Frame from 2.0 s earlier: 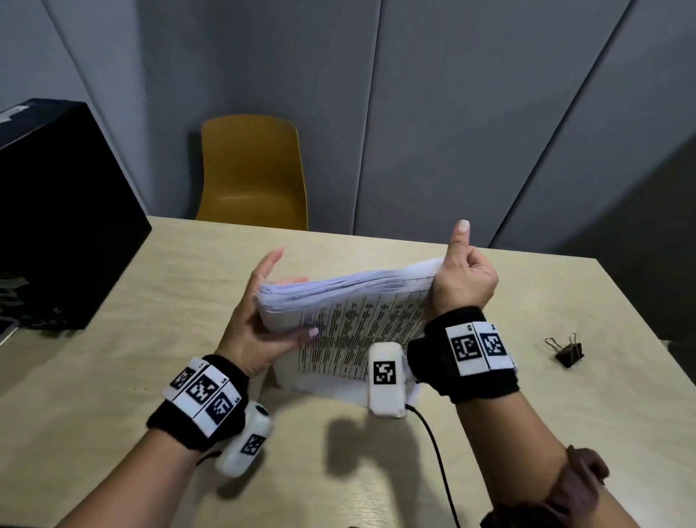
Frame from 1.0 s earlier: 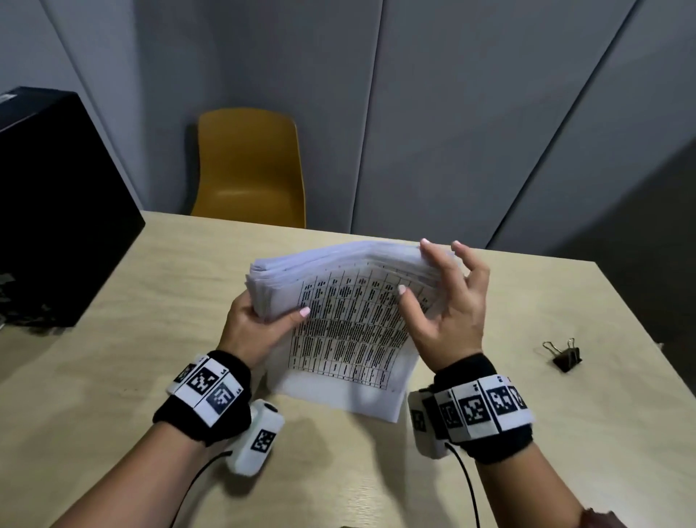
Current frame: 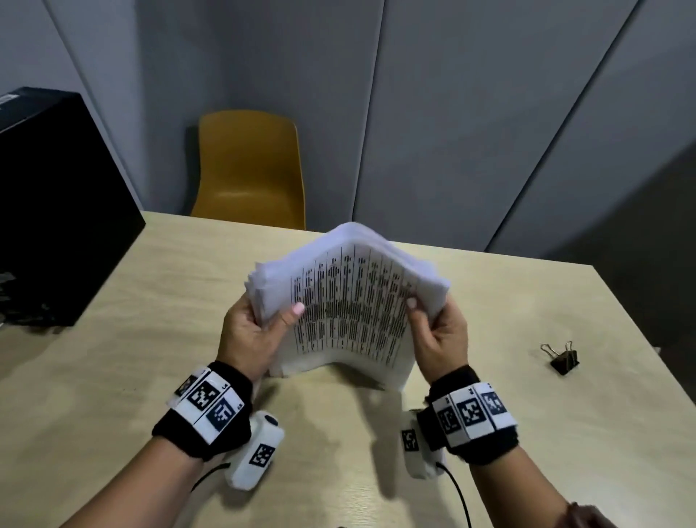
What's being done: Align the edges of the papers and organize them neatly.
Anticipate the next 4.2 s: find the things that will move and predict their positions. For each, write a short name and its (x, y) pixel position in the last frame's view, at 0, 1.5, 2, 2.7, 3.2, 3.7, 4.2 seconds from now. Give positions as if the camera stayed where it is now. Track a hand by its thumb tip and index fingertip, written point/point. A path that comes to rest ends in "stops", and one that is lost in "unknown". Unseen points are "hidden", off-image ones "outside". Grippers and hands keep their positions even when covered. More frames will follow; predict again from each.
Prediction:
left hand: (306, 302)/(293, 292) (294, 304)/(302, 291) (289, 283)/(284, 280) (252, 219)/(260, 236) (259, 222)/(261, 256) (247, 222)/(267, 245) (291, 293)/(277, 264)
right hand: (407, 297)/(409, 283) (395, 302)/(404, 223) (390, 299)/(393, 288) (373, 306)/(407, 275) (423, 245)/(418, 275) (427, 246)/(418, 276) (379, 314)/(384, 289)

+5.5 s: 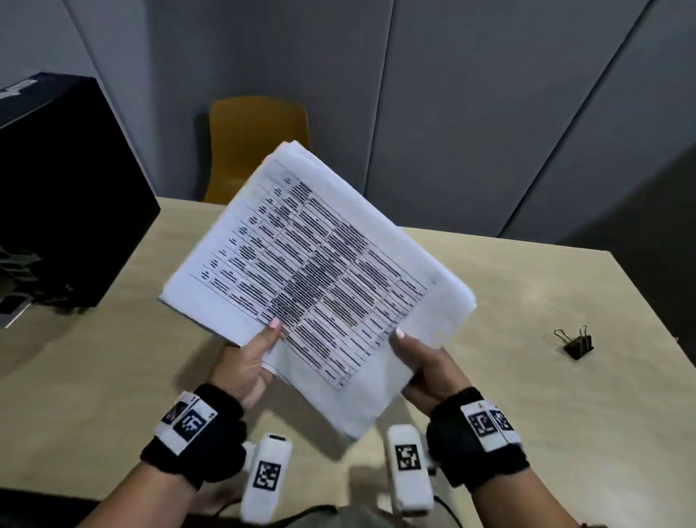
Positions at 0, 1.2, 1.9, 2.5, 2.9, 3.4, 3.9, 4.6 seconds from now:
stack of printed papers: (318, 285) (352, 330) (352, 326) (351, 324) (349, 323) (349, 326) (348, 321) (345, 320)
left hand: (287, 318)/(287, 308) (283, 303)/(271, 287) (255, 270)/(265, 291) (275, 273)/(274, 292) (252, 264)/(263, 294) (248, 257)/(256, 293) (259, 268)/(268, 286) (277, 327)/(275, 312)
right hand: (387, 335)/(381, 314) (449, 315)/(452, 297) (448, 291)/(454, 291) (437, 307)/(453, 291) (449, 292)/(449, 299) (458, 285)/(451, 289) (441, 290)/(447, 276) (409, 337)/(417, 313)

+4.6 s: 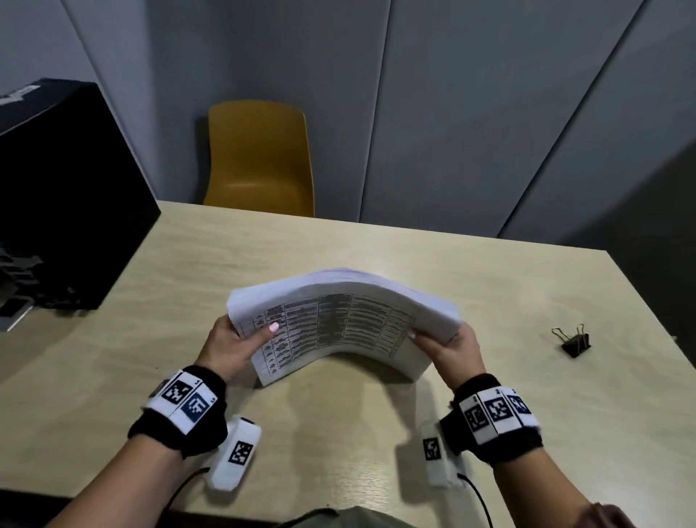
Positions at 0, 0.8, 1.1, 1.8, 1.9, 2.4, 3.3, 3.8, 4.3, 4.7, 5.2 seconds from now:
stack of printed papers: (344, 319) (340, 326) (332, 302) (351, 299) (355, 284) (352, 300) (349, 310) (350, 309) (347, 305) (349, 305) (353, 297)
left hand: (277, 327)/(275, 311) (281, 326)/(281, 323) (294, 329)/(290, 326) (309, 299)/(309, 284) (308, 296)/(318, 284) (300, 284)/(303, 276) (277, 256)/(287, 234) (279, 272)/(303, 227) (296, 271)/(312, 234) (279, 252)/(294, 232) (312, 299)/(316, 287)
right hand: (408, 336)/(415, 312) (409, 336)/(409, 327) (399, 316)/(446, 300) (392, 315)/(393, 304) (392, 306)/(391, 302) (410, 294)/(415, 275) (440, 271)/(435, 254) (441, 287)/(420, 238) (418, 280)/(403, 244) (437, 273)/(424, 237) (397, 307)/(395, 296)

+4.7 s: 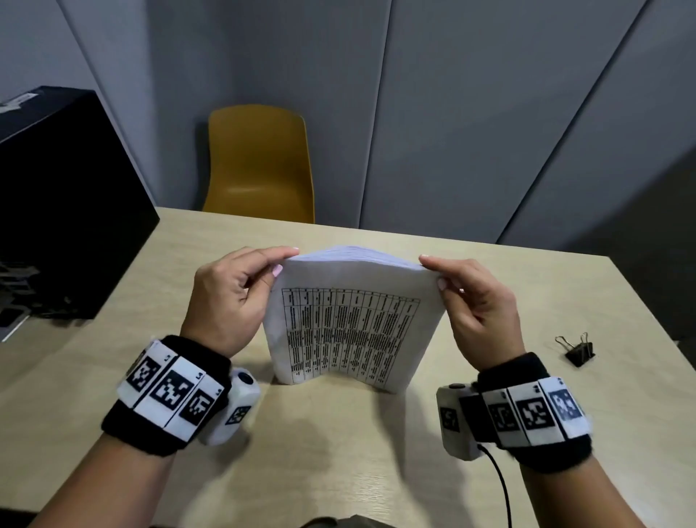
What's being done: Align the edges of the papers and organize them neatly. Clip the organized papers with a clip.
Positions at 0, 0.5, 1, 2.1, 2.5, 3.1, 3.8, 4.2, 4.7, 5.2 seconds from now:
stack of printed papers: (350, 319) (354, 310) (353, 329) (349, 405) (380, 401) (398, 401) (365, 418) (361, 418) (365, 425) (367, 430)
black binder clip: (580, 353) (580, 353) (580, 353) (580, 353) (580, 353) (574, 344) (407, 375) (404, 401) (401, 406) (404, 415)
left hand: (278, 265)/(294, 245) (312, 311)/(316, 299) (314, 356)/(301, 319) (324, 413)/(314, 400) (360, 404)/(337, 391) (374, 406)/(352, 391) (340, 429)/(327, 413) (329, 432)/(311, 414) (334, 437)/(324, 419) (336, 441)/(327, 422)
right hand: (440, 286)/(426, 250) (399, 318)/(397, 308) (391, 348)/(393, 334) (397, 412)/(399, 404) (517, 364)/(515, 354) (548, 362)/(569, 349) (414, 372)/(417, 356) (399, 381)/(410, 380) (402, 394)/(421, 397) (394, 400)/(404, 385)

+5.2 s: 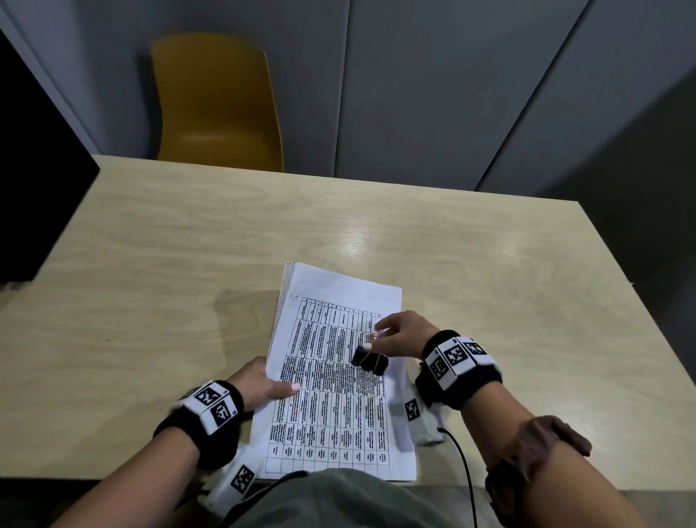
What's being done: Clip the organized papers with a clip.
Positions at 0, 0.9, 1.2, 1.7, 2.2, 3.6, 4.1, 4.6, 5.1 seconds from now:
black binder clip: (370, 360) (370, 273) (357, 279) (341, 287) (338, 291) (339, 303) (338, 302) (335, 299) (317, 286)
left hand: (304, 389)/(297, 372) (301, 389)/(283, 382) (302, 391)/(289, 392) (303, 396)/(287, 381) (313, 293)/(323, 294) (312, 298)/(320, 301) (310, 298)/(318, 300) (308, 298)/(318, 293) (288, 285)/(297, 279)
right hand: (361, 347)/(372, 332) (369, 261)/(378, 249) (351, 266)/(357, 253) (348, 288)/(346, 264) (343, 291)/(335, 257) (335, 304)/(335, 309) (325, 332)/(334, 305) (335, 288)/(339, 294) (376, 310)/(403, 290)

